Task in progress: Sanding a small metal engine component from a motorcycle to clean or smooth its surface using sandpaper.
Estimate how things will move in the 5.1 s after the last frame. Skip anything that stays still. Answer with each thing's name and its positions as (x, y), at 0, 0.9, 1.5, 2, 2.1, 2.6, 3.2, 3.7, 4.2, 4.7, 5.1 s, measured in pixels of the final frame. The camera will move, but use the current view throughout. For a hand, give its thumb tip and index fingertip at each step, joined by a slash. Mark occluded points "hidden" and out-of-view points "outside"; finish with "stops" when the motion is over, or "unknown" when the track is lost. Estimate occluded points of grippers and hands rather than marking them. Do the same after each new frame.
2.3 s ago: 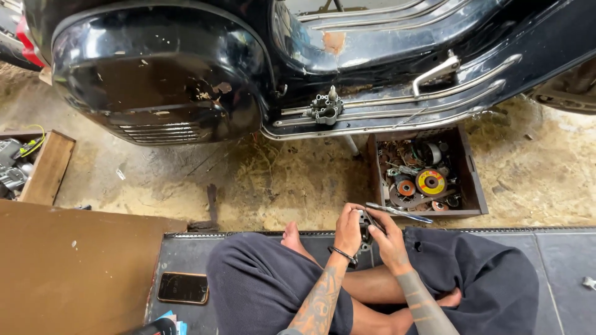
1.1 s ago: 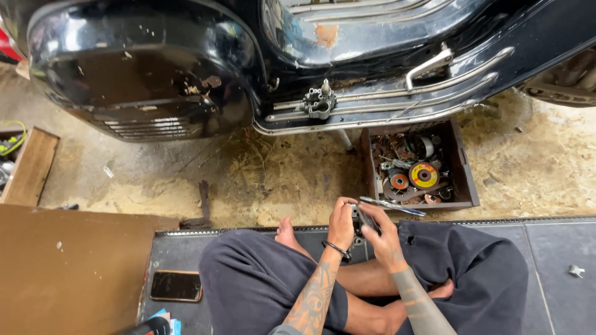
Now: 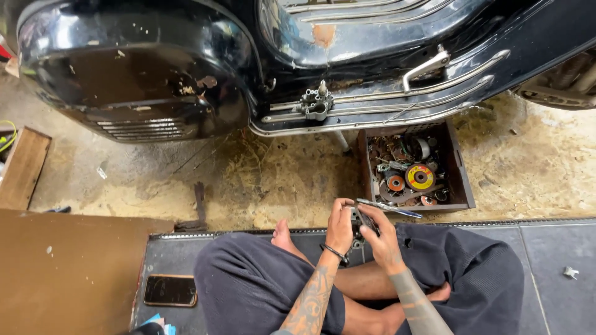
dark round abrasive disc: (368, 221) (366, 222) (369, 223) (371, 222) (365, 231) (369, 228) (377, 226) (379, 226) (381, 231) (381, 235) (381, 236)
right hand: (360, 223)/(358, 205) (358, 224)/(359, 205) (363, 223)/(359, 205) (364, 223)/(360, 206) (355, 240)/(352, 215) (363, 233)/(356, 213) (369, 229)/(365, 213) (371, 230)/(366, 215) (372, 237)/(366, 221) (371, 242)/(364, 223) (372, 242)/(365, 223)

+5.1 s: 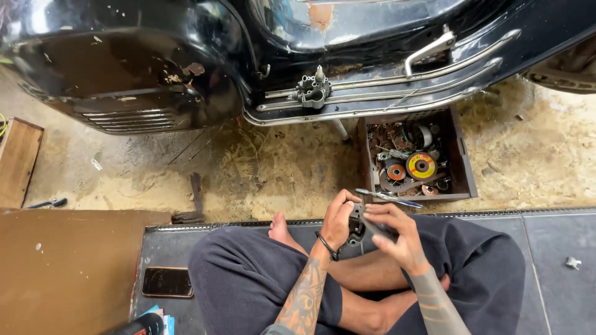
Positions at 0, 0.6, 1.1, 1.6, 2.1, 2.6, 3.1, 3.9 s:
small grey metal carburetor part: (356, 224) (350, 224) (339, 226) (333, 235) (343, 259) (330, 259) (327, 264) (307, 270)
dark round abrasive disc: (379, 229) (380, 209) (396, 212) (399, 224) (381, 260) (352, 273) (345, 289) (317, 297)
left hand: (349, 202)/(360, 201) (342, 202)/(353, 200) (335, 202)/(336, 198) (334, 228)/(334, 210) (340, 252)/(341, 231) (330, 246)/(329, 236) (327, 242)/(331, 236) (304, 242)/(309, 219)
right hand: (370, 235)/(364, 216) (370, 210)/(372, 202) (405, 200)/(397, 194) (418, 211)/(401, 210) (379, 272)/(374, 242) (343, 279)/(344, 253) (335, 301)/(334, 270) (307, 312)/(307, 282)

